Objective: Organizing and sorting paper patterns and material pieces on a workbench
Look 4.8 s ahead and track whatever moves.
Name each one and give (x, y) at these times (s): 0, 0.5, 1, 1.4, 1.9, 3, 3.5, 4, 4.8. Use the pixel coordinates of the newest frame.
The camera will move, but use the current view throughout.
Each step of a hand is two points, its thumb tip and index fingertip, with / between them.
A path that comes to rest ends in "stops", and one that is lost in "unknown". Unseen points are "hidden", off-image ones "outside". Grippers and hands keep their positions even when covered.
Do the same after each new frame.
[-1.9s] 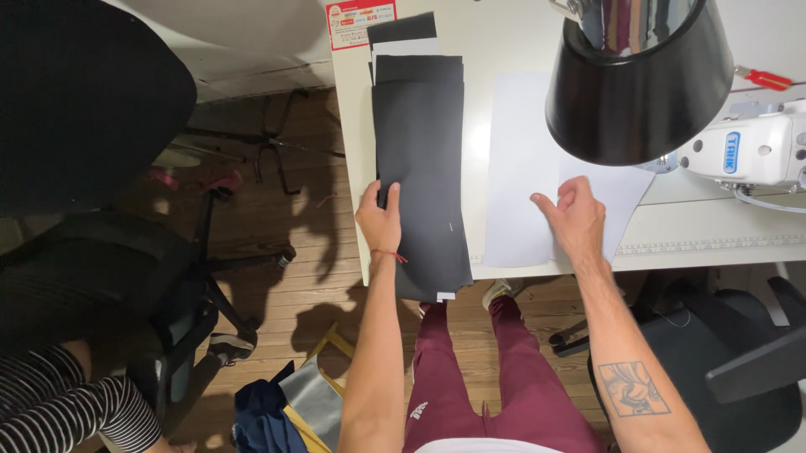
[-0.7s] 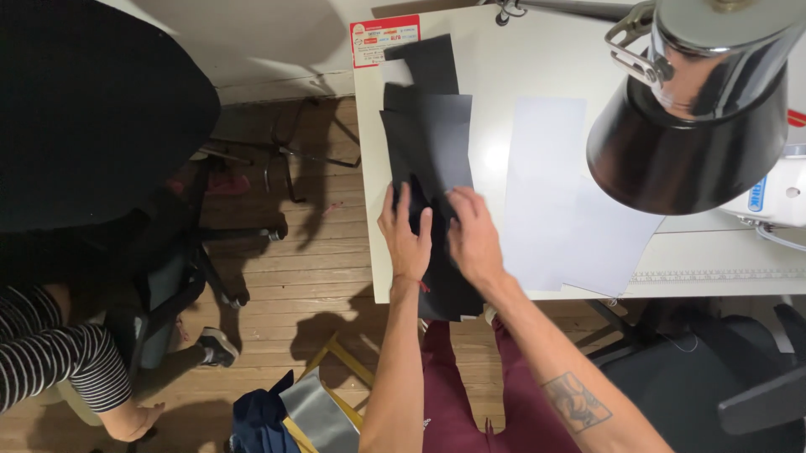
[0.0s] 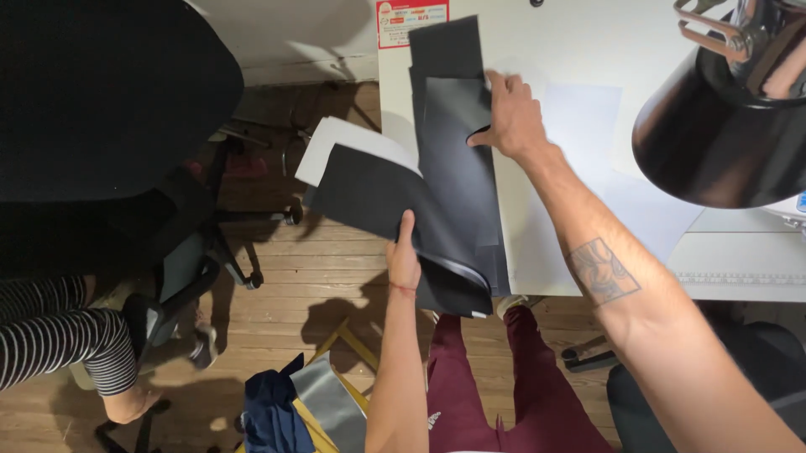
stack of long black sheets: (384, 208) (376, 237) (333, 265) (316, 271) (314, 272) (321, 257) (377, 239) (377, 273) (340, 290)
black strip: (460, 157) (474, 162) (365, 97) (442, 188) (452, 151) (444, 169) (409, 162) (409, 162) hidden
black strip: (378, 195) (376, 227) (336, 262) (323, 269) (319, 270) (326, 253) (389, 229) (455, 227) (442, 170)
white paper strips: (340, 136) (348, 169) (311, 219) (300, 227) (295, 228) (298, 196) (354, 159) (389, 226) (374, 258)
left hand: (407, 213)/(405, 209) (376, 237)/(382, 226) (337, 287)/(348, 264) (327, 286)/(339, 279) (322, 297)/(331, 279) (351, 281)/(350, 276) (401, 277)/(410, 269) (393, 258)/(394, 249) (350, 273)/(346, 263)
right hand: (467, 144)/(489, 74) (504, 88)/(503, 83) (475, 71)/(455, 106) (505, 224)/(470, 225) (458, 66)/(463, 69) (479, 293)/(447, 263) (412, 292)/(434, 229) (464, 221)/(469, 211) (463, 191)/(462, 195)

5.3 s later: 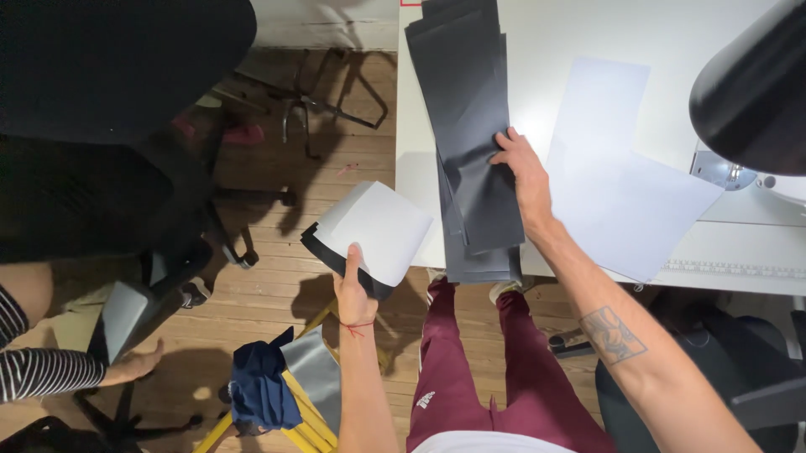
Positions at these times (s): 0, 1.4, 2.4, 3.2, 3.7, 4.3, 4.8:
stack of long black sheets: (340, 262) (356, 234) (439, 175) (437, 119) (392, 143) (492, 110) (477, 103)
stack of short black strips: (476, 170) (489, 190) (622, 270) (620, 268) (622, 267) (642, 272) (625, 277)
white paper strips: (375, 226) (381, 192) (510, 61) (572, 87) (572, 87) (572, 87) hidden
left hand: (354, 244)/(344, 235) (383, 219)/(382, 212) (470, 114)/(459, 117) (443, 116)/(433, 112) (385, 156)/(371, 146) (512, 152)/(509, 106) (516, 109)/(485, 75)
right hand: (509, 161)/(491, 162) (502, 174)/(518, 157) (600, 315)/(613, 270) (596, 314)/(607, 272) (597, 314)/(613, 268) (629, 317)/(662, 267) (629, 319)/(649, 261)

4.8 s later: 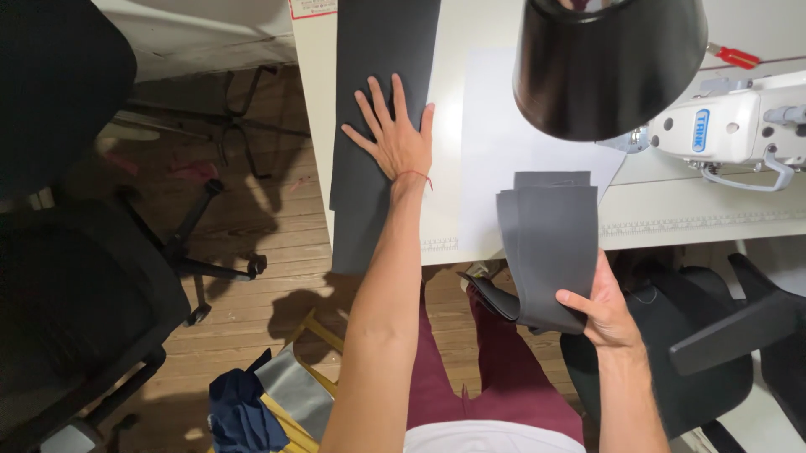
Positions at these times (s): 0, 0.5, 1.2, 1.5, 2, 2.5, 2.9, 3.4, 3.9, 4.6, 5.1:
stack of long black sheets: (382, 107) (359, 132) stops
stack of short black strips: (552, 252) (493, 212) (404, 176) (404, 167) (399, 170) (408, 174) (409, 164) (386, 139) (386, 141) (379, 129) (389, 129)
long white pattern piece: (491, 151) (491, 151) (491, 151) (491, 151) (491, 151) (491, 151) (491, 151) (489, 142) (501, 136) (423, 162) (432, 167)
stack of white squares: (602, 164) (602, 164) (602, 164) (602, 164) (602, 164) (602, 164) (602, 164) (602, 164) (602, 164) (539, 185) (551, 185)
left hand: (431, 105)/(394, 77) (481, 263)/(467, 220) (394, 170)/(363, 148) (427, 188)/(394, 161) (398, 172)/(370, 145) (383, 186)/(378, 174) (392, 187)/(377, 175) (376, 143)/(317, 113) (377, 168)/(339, 142) (406, 180)/(377, 141) (414, 184)/(388, 146)
right hand: (558, 292)/(574, 233) (501, 251)/(528, 199) (425, 192)/(436, 163) (412, 210)/(417, 187) (411, 219)/(432, 177) (431, 189)/(442, 164) (443, 178)/(449, 172) (491, 191)/(540, 153) (514, 155)/(527, 133) (547, 195)/(619, 178) (537, 203)/(606, 177)

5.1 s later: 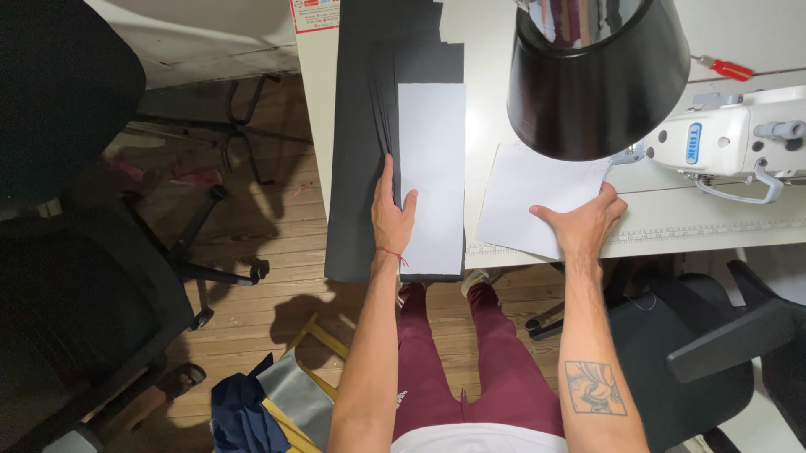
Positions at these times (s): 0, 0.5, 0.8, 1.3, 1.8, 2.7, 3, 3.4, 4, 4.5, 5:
stack of short black strips: (388, 138) (387, 136) (397, 136) (417, 167) (481, 284) stops
long white pattern piece: (431, 176) (431, 178) (444, 178) (459, 168) (459, 191) stops
stack of white squares: (542, 199) (536, 201) (536, 199) (547, 209) (549, 217) (474, 372) (473, 380) (481, 422) (436, 386) (418, 380) (420, 375)
gray and white two-sided panel: (297, 398) (297, 398) (297, 398) (297, 398) (297, 398) (339, 406) (338, 420) (404, 368) (452, 337) (453, 351) (508, 440)
yellow wooden chair: (285, 425) (285, 425) (285, 425) (285, 425) (285, 425) outside outside (375, 416) (387, 395) stops
left hand: (413, 192)/(387, 156) (413, 194)/(388, 157) (430, 195)/(404, 161) (445, 196)/(432, 175) (421, 330)/(416, 320) (362, 417)/(367, 403) (363, 435)/(369, 417) (430, 400)/(436, 384) (461, 390)/(439, 408) (465, 393)/(462, 397) (520, 443)/(501, 445)
right hand: (533, 211)/(601, 185) (530, 210)/(591, 180) (526, 209)/(592, 178) (538, 213)/(577, 188) (564, 209)/(595, 194) (493, 362)/(478, 332) (492, 367)/(476, 339) (488, 404)/(464, 373) (435, 376)/(411, 358) (416, 358)/(395, 344) (515, 388)/(498, 404)

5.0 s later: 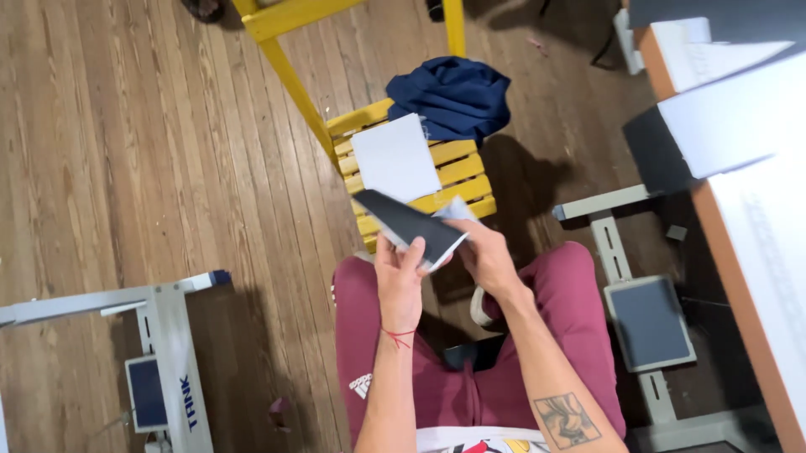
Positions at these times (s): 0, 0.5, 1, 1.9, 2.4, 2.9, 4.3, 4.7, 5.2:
stack of short black strips: (655, 151) (655, 151) (655, 151) (758, 78) (763, 95) (744, 94) outside stops
long white pattern piece: (737, 116) (737, 116) (737, 116) (779, 112) (733, 155) (754, 150) outside stops
gray and white two-sided panel: (416, 229) (652, 294) outside outside stops
left hand: (427, 238)/(409, 218) (611, 342)/(594, 295) (792, 223)/outside (689, 133)/(670, 101) (648, 180)/(639, 146) (676, 166)/(670, 136) (697, 56)/(746, 11) outside outside
right hand: (459, 246)/(443, 220) (670, 300)/(721, 264) outside (697, 215)/(713, 204) (719, 186)/(712, 187) (716, 193)/(724, 193) (742, 88)/(791, 67) (738, 83)/outside (657, 103)/(696, 20)

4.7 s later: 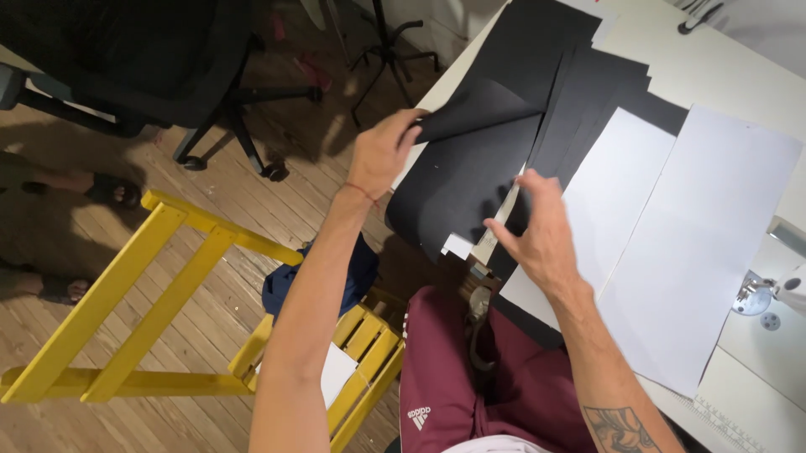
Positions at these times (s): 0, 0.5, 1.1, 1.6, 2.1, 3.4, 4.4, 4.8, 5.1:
long black sheet: (491, 101) (339, 123) (426, 356) (402, 441) outside (293, 391) (281, 390) stops
black strip: hidden (490, 126) (455, 208) (540, 228) (522, 267) (522, 267) (524, 211) (684, 185) (700, 218)
left hand: (420, 127)/(426, 109) (265, 199)/(260, 181) (376, 439)/(411, 402) outside/(412, 452) outside (365, 436)/(351, 423) (476, 196)/(456, 164) (421, 139)/(434, 131) (430, 182)/(442, 184)
right hand: (488, 222)/(519, 179) (449, 254)/(426, 197) (498, 208)/(463, 192) (606, 275)/(559, 262) (380, 439)/(358, 419) (380, 409)/(369, 390) (519, 280)/(535, 242) (726, 233)/(737, 206) (684, 278)/(671, 220)

